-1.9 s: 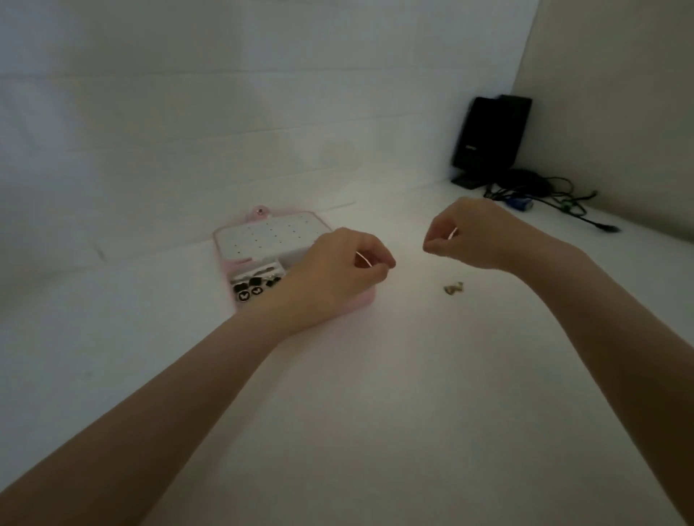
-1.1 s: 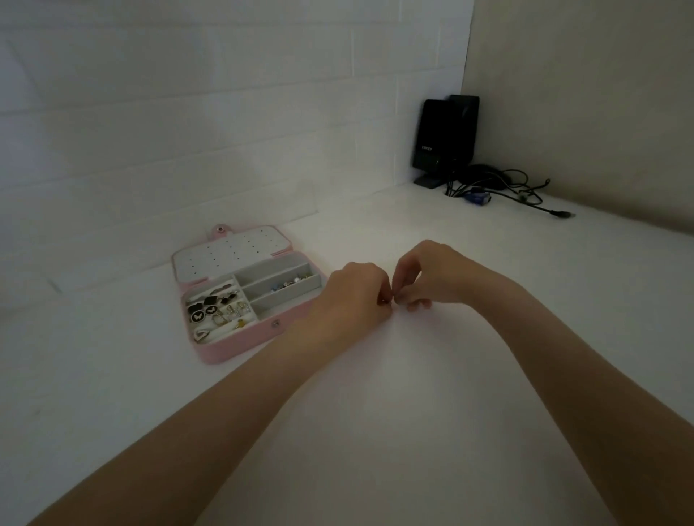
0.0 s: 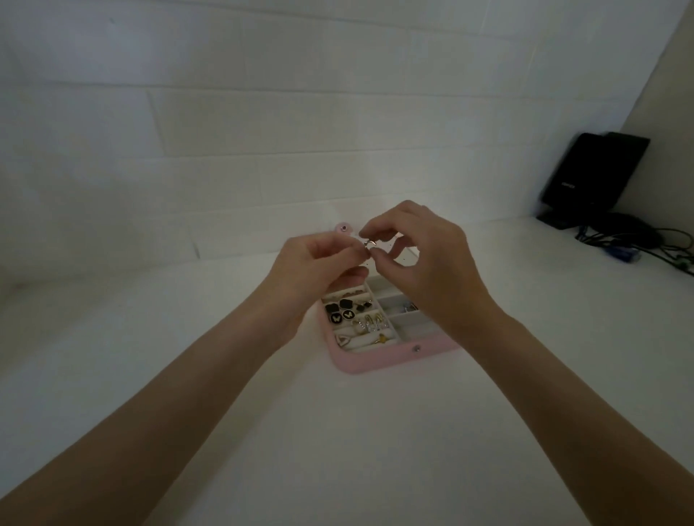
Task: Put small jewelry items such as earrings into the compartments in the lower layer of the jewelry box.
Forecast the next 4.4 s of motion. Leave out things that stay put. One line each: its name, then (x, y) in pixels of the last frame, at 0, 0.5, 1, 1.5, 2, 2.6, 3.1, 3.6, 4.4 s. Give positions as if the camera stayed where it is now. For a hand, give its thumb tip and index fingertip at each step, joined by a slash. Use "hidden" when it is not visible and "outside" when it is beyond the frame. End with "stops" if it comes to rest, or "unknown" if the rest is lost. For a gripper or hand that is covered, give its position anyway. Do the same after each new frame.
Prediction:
dark red earring: (369, 245) (357, 255) (362, 264) (361, 276) (359, 280) (337, 322) (335, 330) stops
white triangular earring: hidden hidden hidden (296, 273) (318, 269) (321, 272) (322, 273) (337, 293) (367, 330)
left hand: (367, 250)/(371, 255) (350, 258)/(364, 237) (340, 266)/(346, 259) (328, 270)/(331, 266) (332, 273)/(333, 263) (334, 275)/(334, 265) (333, 275)/(333, 267) (344, 262)/(338, 261) (364, 321)/(368, 316)
right hand: (372, 246)/(362, 233) (357, 262)/(349, 242) (360, 272)/(356, 263) (360, 283)/(354, 280) (359, 287)/(352, 282) (333, 330)/(327, 324) (331, 324)/(328, 327) (340, 285)/(334, 268) (362, 329)/(361, 333)

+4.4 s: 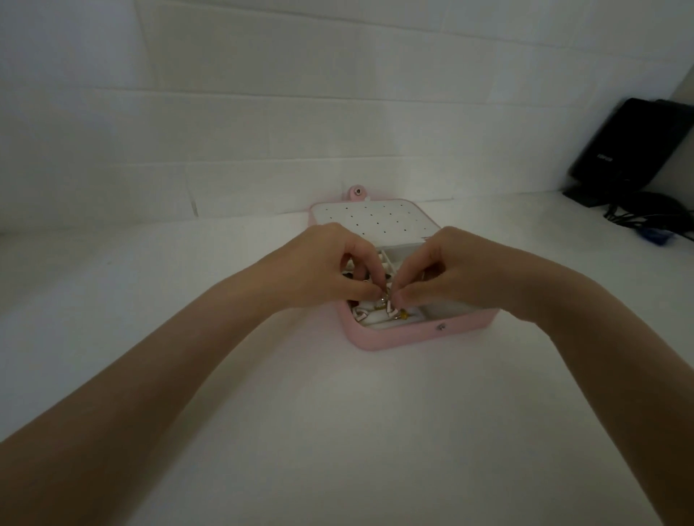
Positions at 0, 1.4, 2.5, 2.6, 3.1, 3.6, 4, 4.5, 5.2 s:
dark red earring: (354, 304) (354, 304) (352, 306) (355, 303) (354, 302) (371, 270) (384, 244) (386, 253) (375, 259)
white triangular earring: (389, 305) (377, 313) stops
left hand: (384, 294)/(390, 289) (364, 295)/(360, 294) (345, 238)/(346, 251) (350, 243)/(348, 256) (350, 256)/(349, 267) (349, 284)/(361, 289) (352, 271)/(362, 272) (361, 282)/(362, 284) (363, 287)/(357, 284)
right hand: (383, 303)/(383, 308) (365, 299)/(366, 295) (348, 301)/(345, 305) (349, 295)/(348, 300) (347, 296)/(345, 294) (340, 292)/(346, 278) (378, 248)/(384, 253) (379, 257)/(389, 266) (372, 261)/(382, 266)

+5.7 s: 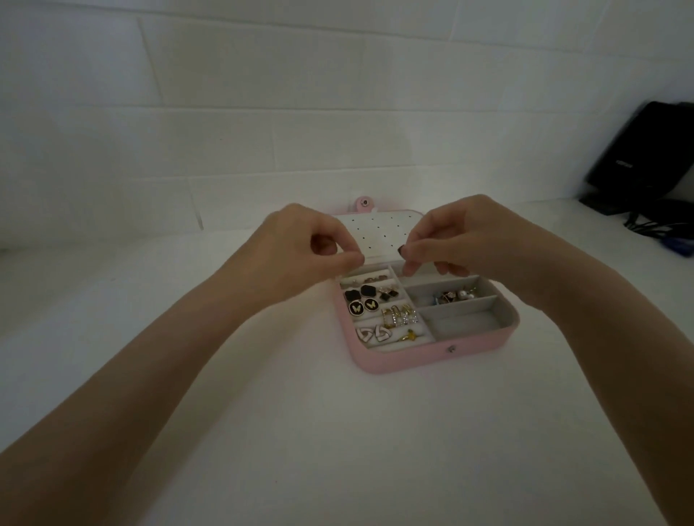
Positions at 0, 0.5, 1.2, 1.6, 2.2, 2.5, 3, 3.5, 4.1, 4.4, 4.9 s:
dark red earring: (402, 251) (415, 276) (421, 275) (411, 284) (405, 274) (407, 289) (399, 267) (394, 268) (392, 274) stops
left hand: (362, 257)/(358, 263) (393, 315)/(392, 312) (403, 305)/(396, 304) (374, 316)/(370, 320) (366, 263)/(371, 267) (362, 258)/(372, 259) (360, 261)/(375, 258) (372, 268)/(394, 265) (368, 271)/(391, 269) stops
right hand: (397, 256)/(402, 262) (409, 280)/(418, 283) (415, 281)/(422, 284) (406, 289)/(412, 293) (400, 281)/(405, 286) (402, 288)/(413, 300) (400, 273)/(402, 278) (394, 271)/(396, 277) (396, 272)/(403, 281) (396, 278)/(403, 283) (396, 273)/(388, 273)

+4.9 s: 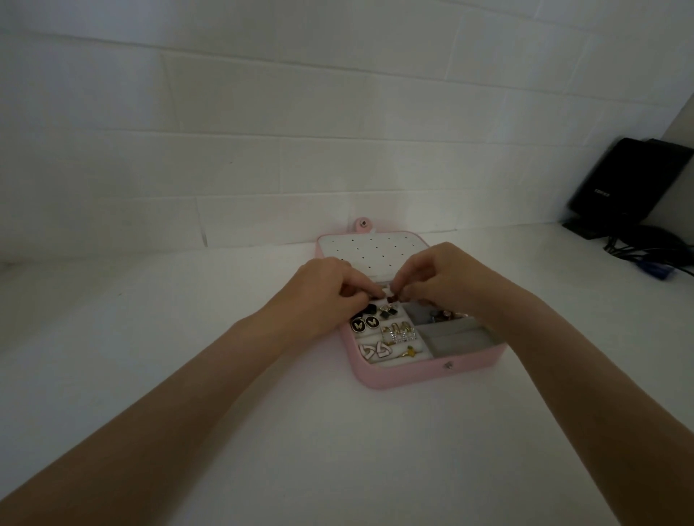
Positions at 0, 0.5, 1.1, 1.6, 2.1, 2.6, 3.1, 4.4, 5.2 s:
left hand: (366, 288)/(390, 287) (366, 289)/(390, 289) (364, 292)/(388, 290) (365, 291)/(387, 290) (367, 293)/(389, 292) (364, 292)/(388, 290) (363, 293)/(389, 289) (367, 297)/(393, 293) (349, 278)/(377, 278)
right hand: (395, 292)/(388, 291) (388, 298)/(385, 298) (395, 295)/(400, 303) (393, 294)/(405, 301) (389, 305)/(404, 301) (388, 300)/(385, 294) (392, 303)/(392, 300) (382, 292)/(377, 294) (378, 276)/(380, 277)

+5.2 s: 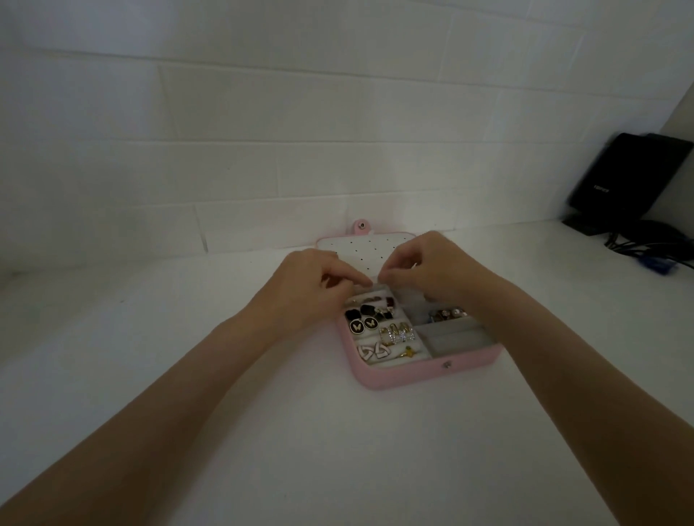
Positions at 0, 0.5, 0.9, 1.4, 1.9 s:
pink jewelry box: (410, 311) (409, 308) (408, 303) (420, 289) (432, 334)
left hand: (347, 280)/(375, 279) (335, 270)/(324, 252) (342, 277)/(324, 230) (356, 205)/(366, 177) (403, 380)/(386, 329)
right hand: (376, 277)/(378, 279) (436, 271)/(432, 262) (458, 266)/(458, 249) (458, 212)/(470, 188) (471, 346)/(460, 321)

